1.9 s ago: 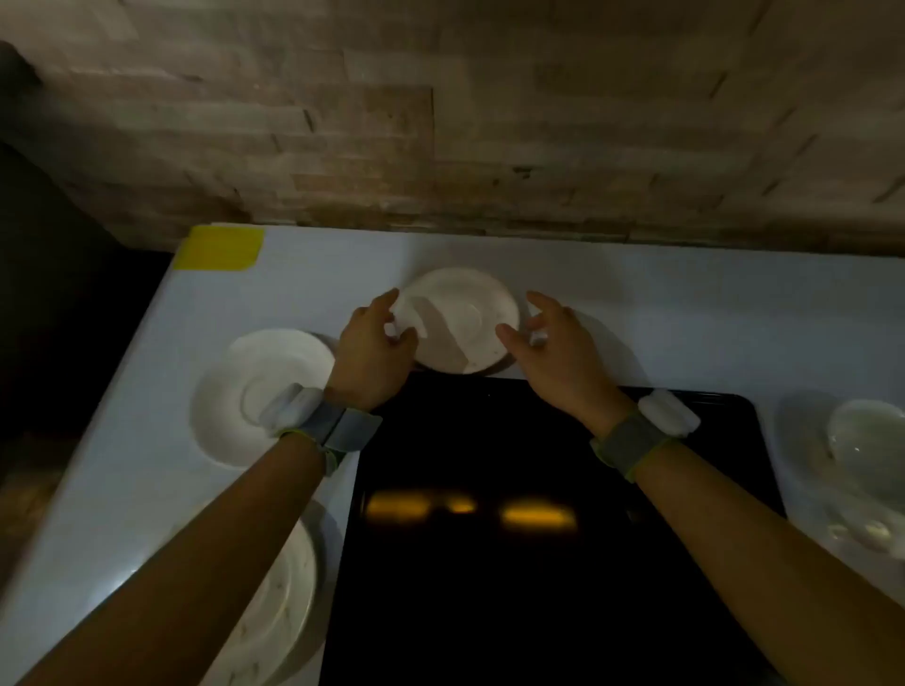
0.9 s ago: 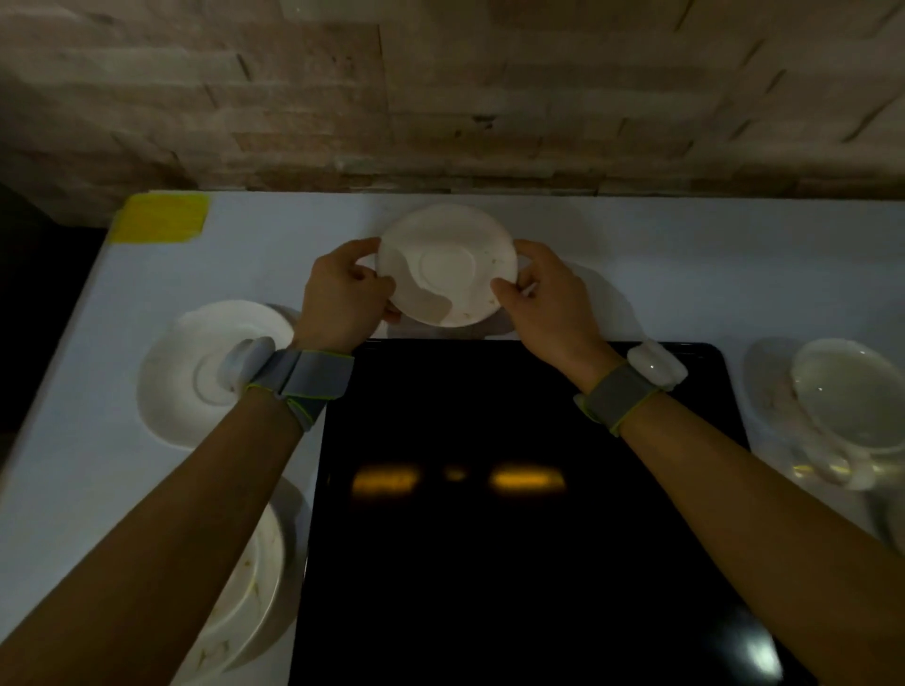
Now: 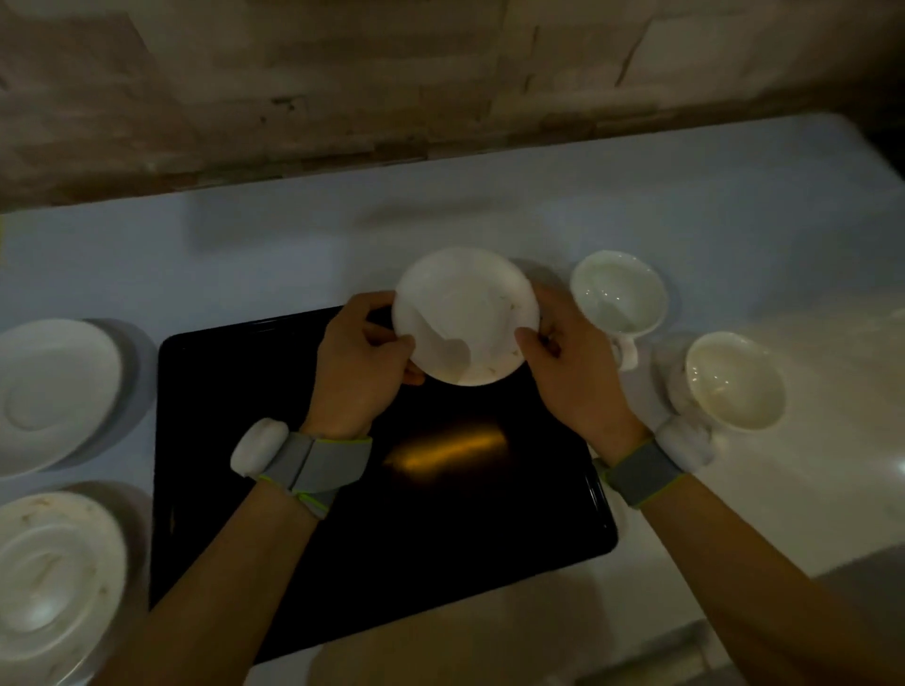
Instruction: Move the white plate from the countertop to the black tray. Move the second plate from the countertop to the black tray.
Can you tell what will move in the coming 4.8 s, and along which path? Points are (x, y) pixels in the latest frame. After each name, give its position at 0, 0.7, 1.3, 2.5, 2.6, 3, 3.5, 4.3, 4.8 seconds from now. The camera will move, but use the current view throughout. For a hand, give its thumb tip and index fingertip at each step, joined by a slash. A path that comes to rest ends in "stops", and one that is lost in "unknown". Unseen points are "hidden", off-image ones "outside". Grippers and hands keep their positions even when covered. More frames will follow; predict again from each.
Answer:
small white saucer: (465, 315) (477, 346) (478, 343) (488, 344) stops
plain white saucer: (34, 396) (34, 396) (34, 396) (34, 396) (34, 396) (34, 396) (33, 397) (33, 389) (139, 356)
left hand: (406, 338)/(398, 297) (421, 367)/(412, 330) (427, 360)/(409, 318) (113, 344)/(138, 349) (48, 361)/(76, 367) outside outside outside (49, 381)/(46, 347)
right hand: (521, 326)/(527, 281) (526, 353)/(535, 320) (524, 353)/(542, 308) (279, 323)/(303, 331) (234, 331)/(264, 330) (58, 373)/(108, 305) (36, 386)/(94, 313) (86, 366)/(89, 313) (209, 338)/(205, 286)

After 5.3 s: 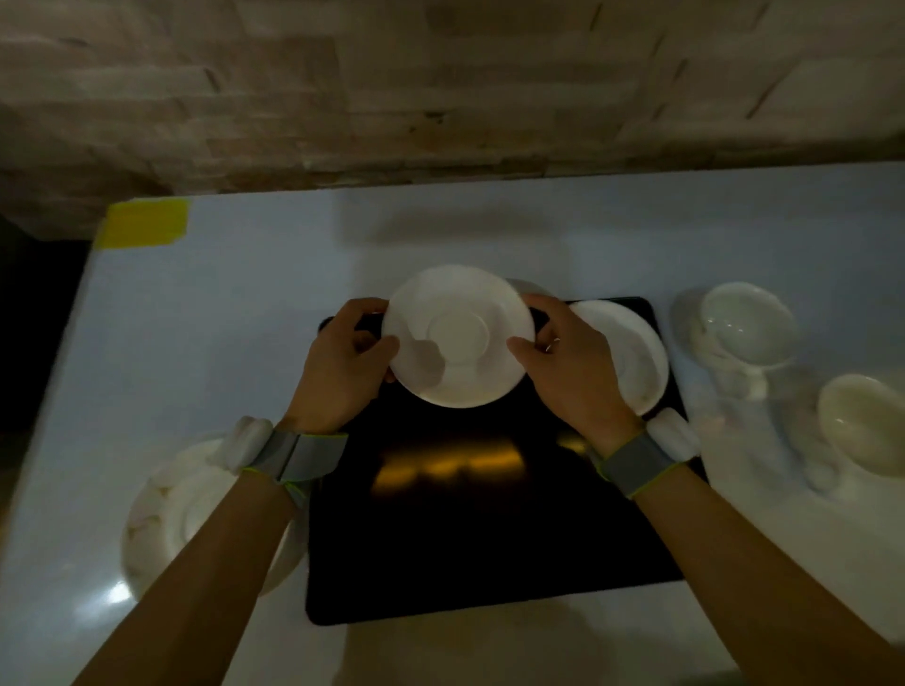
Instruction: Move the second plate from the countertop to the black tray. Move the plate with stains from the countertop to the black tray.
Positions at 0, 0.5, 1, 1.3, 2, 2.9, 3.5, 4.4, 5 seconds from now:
plain white saucer: (458, 335) (580, 346) (612, 354) stops
stained white saucer: (209, 521) (209, 521) (209, 521) (209, 521) (209, 521) (209, 521) (209, 521) (208, 527) (247, 497)
left hand: (391, 336)/(395, 308) (517, 333)/(521, 301) (552, 338)/(554, 306) (550, 340)/(555, 313) (558, 341)/(554, 313) (437, 351)/(427, 329) (164, 473)/(143, 440) (133, 550)/(127, 516) (164, 508)/(161, 473)
right hand: (515, 335)/(522, 296) (637, 358)/(653, 318) (669, 364)/(686, 323) (663, 368)/(677, 327) (662, 366)/(679, 329) (526, 361)/(528, 328) (297, 441)/(311, 372) (252, 483)/(284, 467) (302, 451)/(319, 444)

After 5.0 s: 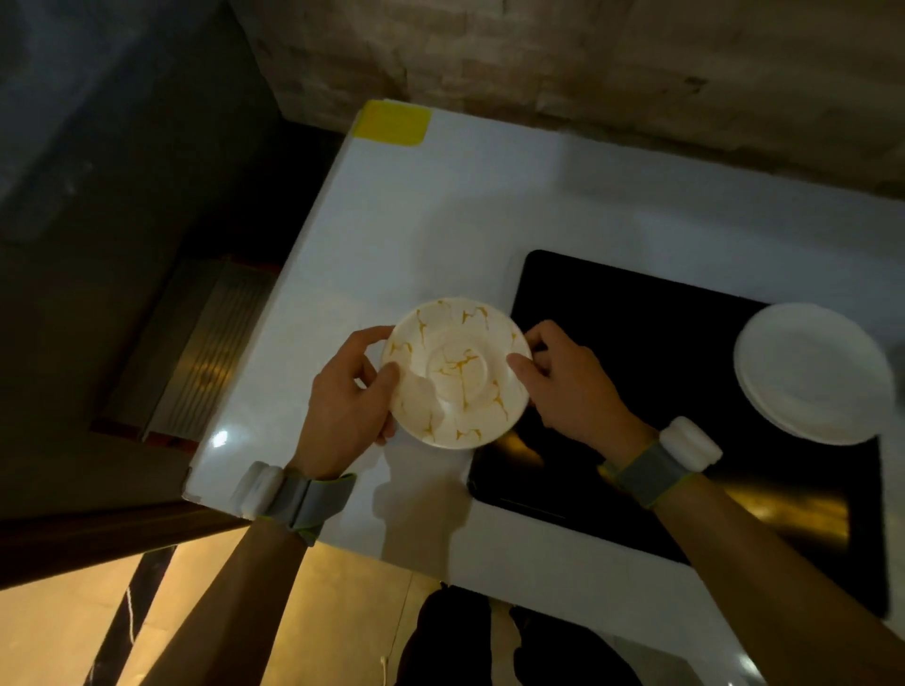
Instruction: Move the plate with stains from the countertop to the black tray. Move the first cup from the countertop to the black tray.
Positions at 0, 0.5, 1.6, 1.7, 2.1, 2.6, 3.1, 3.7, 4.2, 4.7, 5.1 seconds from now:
stained white saucer: (457, 372) (602, 424) (786, 512) (790, 514) (792, 514) (795, 517) stops
left hand: (392, 357)/(399, 328) (537, 395)/(550, 365) (723, 470)/(737, 439) (726, 472)/(740, 441) (726, 472)/(737, 442) (732, 475)/(738, 443) (774, 452)/(759, 448) outside outside outside outside
right hand: (509, 352)/(519, 352) (666, 418)/(672, 420) (856, 520)/(863, 523) (859, 521)/(867, 520) (860, 520)/(873, 502) (861, 520)/(877, 504) outside outside outside outside outside

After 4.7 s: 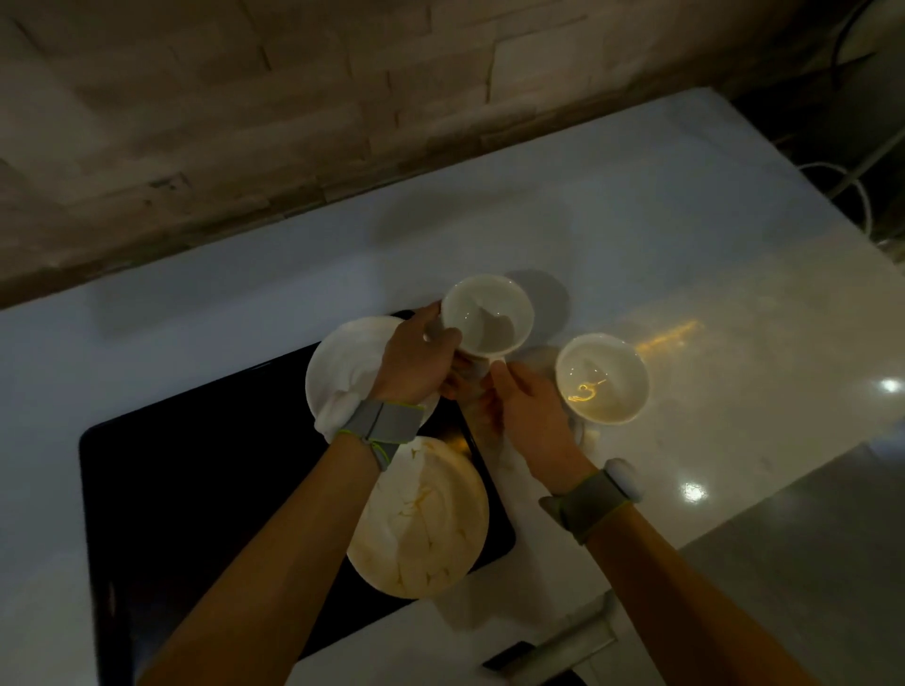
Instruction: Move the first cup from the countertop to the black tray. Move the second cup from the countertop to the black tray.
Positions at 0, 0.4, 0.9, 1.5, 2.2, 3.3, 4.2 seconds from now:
white cup: (486, 317) (437, 315) (308, 358) (120, 443) stops
left hand: (457, 331)/(446, 300) (399, 340)/(399, 299) (262, 393)/(261, 347) (64, 487)/(65, 439) (47, 476)/(55, 437) (134, 398)/(160, 407) (573, 361)/(556, 328)
right hand: (498, 363)/(483, 390) (453, 367)/(439, 403) (324, 416)/(318, 454) (131, 500)/(129, 541) (91, 507)/(88, 546) (192, 450)/(196, 472) (618, 429)/(647, 412)

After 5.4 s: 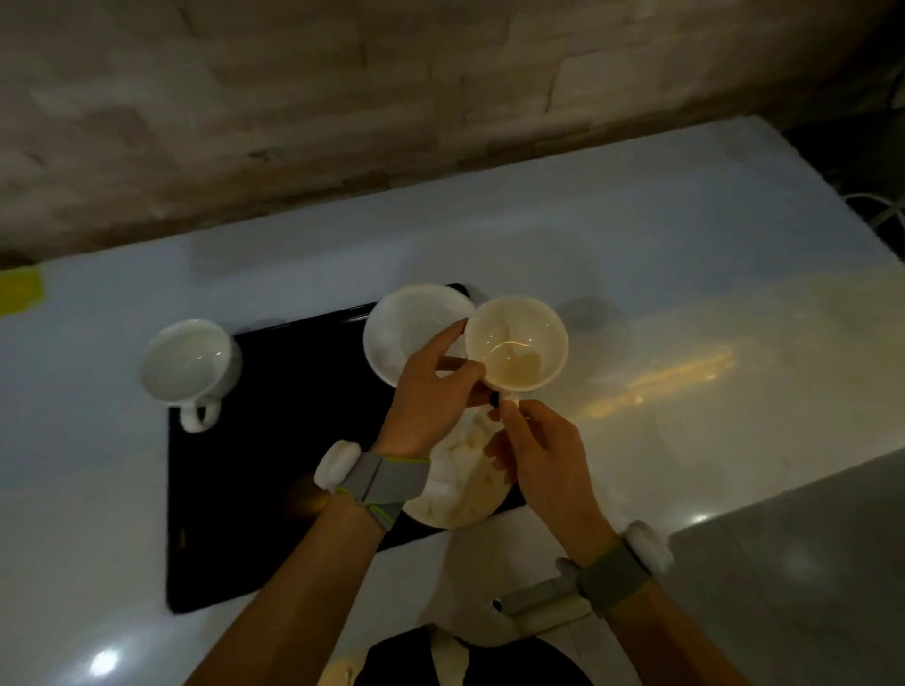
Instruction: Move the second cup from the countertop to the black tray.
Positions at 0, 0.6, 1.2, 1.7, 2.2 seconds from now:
cream white cup: (516, 344) (296, 426) (205, 495) (204, 498) (199, 500)
left hand: (478, 369)/(476, 319) (250, 474)/(233, 421) (152, 545)/(128, 492) (146, 544)/(128, 492) (145, 540)/(139, 501)
right hand: (509, 402)/(490, 420) (290, 502)/(289, 527) (195, 572)/(182, 596) (178, 580)/(175, 605) (172, 585)/(166, 607)

